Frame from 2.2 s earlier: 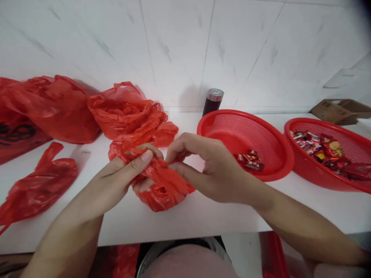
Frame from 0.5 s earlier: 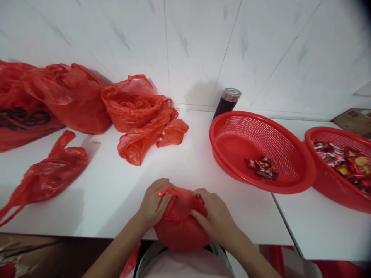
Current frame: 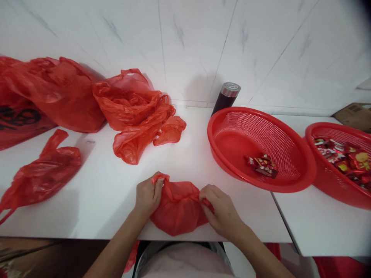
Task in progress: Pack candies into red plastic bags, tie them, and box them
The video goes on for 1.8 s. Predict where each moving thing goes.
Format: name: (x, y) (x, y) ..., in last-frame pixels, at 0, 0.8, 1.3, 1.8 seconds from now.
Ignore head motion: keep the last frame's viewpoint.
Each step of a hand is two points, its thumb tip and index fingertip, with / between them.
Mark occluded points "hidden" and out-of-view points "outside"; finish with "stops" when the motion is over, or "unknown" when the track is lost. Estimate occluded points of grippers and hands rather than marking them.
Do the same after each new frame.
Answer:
small red plastic bag: (179, 206) (181, 189) (183, 202) (183, 195)
left hand: (160, 177)/(165, 186) (163, 168)/(163, 173) (177, 179)/(179, 181) (174, 171)/(176, 172)
right hand: (208, 201)/(203, 205) (207, 183)/(204, 183) (189, 191)/(190, 185) (191, 182)/(192, 180)

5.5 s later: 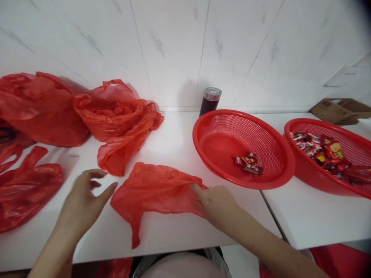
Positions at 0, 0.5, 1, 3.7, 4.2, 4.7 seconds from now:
small red plastic bag: (157, 193) (164, 199) (187, 237) (233, 218) (199, 215) (168, 211)
red colander basket full of candies: (332, 157) (332, 157) (332, 157) hidden (228, 170) (236, 146)
handful of wrapped candies: (248, 163) (248, 163) (251, 165) (237, 206) (206, 203) (178, 200)
left hand: (119, 183)/(107, 178) (133, 187)/(138, 186) (145, 252)/(157, 201) (222, 185)/(225, 166) unknown
right hand: (200, 200)/(196, 191) (210, 208)/(201, 173) (248, 171)/(241, 165) unknown

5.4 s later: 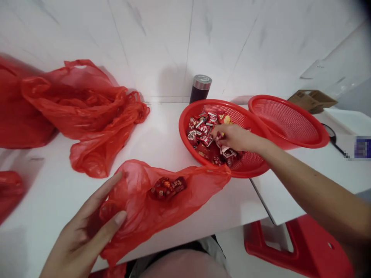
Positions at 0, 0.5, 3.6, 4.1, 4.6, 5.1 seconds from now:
small red plastic bag: (157, 201) (143, 210) hidden hidden hidden (135, 201)
handful of wrapped candies: (223, 144) (153, 190) hidden hidden hidden hidden
right hand: (220, 140)/(214, 139) (164, 189)/(152, 193) unknown

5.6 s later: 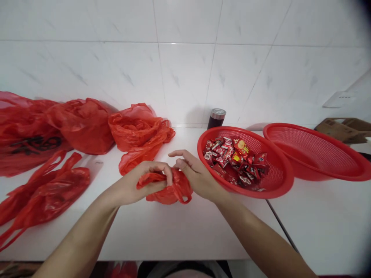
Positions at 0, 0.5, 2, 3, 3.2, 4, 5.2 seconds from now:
small red plastic bag: (168, 188) (173, 195) (180, 194) (178, 196) (178, 196) (171, 199) hidden
left hand: (169, 182)/(170, 185) (165, 180)/(173, 168) (173, 171)/(170, 175) (169, 176)/(168, 175) (169, 177)/(168, 175) (149, 176)/(149, 187) unknown
right hand: (178, 160)/(169, 157) (183, 169)/(178, 169) (202, 198)/(192, 191) (201, 203)/(189, 196) (201, 203)/(190, 197) (204, 199)/(198, 214) (204, 200)/(201, 201)

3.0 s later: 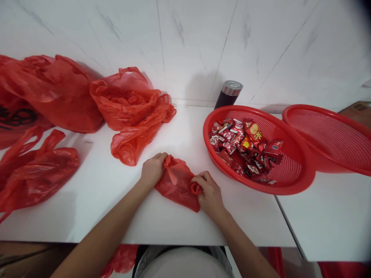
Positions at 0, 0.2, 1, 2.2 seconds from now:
small red plastic bag: (178, 183) (178, 183) (170, 192) hidden
left hand: (168, 162)/(167, 160) (168, 162)/(167, 160) (144, 164)/(144, 175) unknown
right hand: (203, 191)/(190, 184) (203, 191)/(191, 185) (210, 195)/(202, 211) (209, 194)/(204, 194)

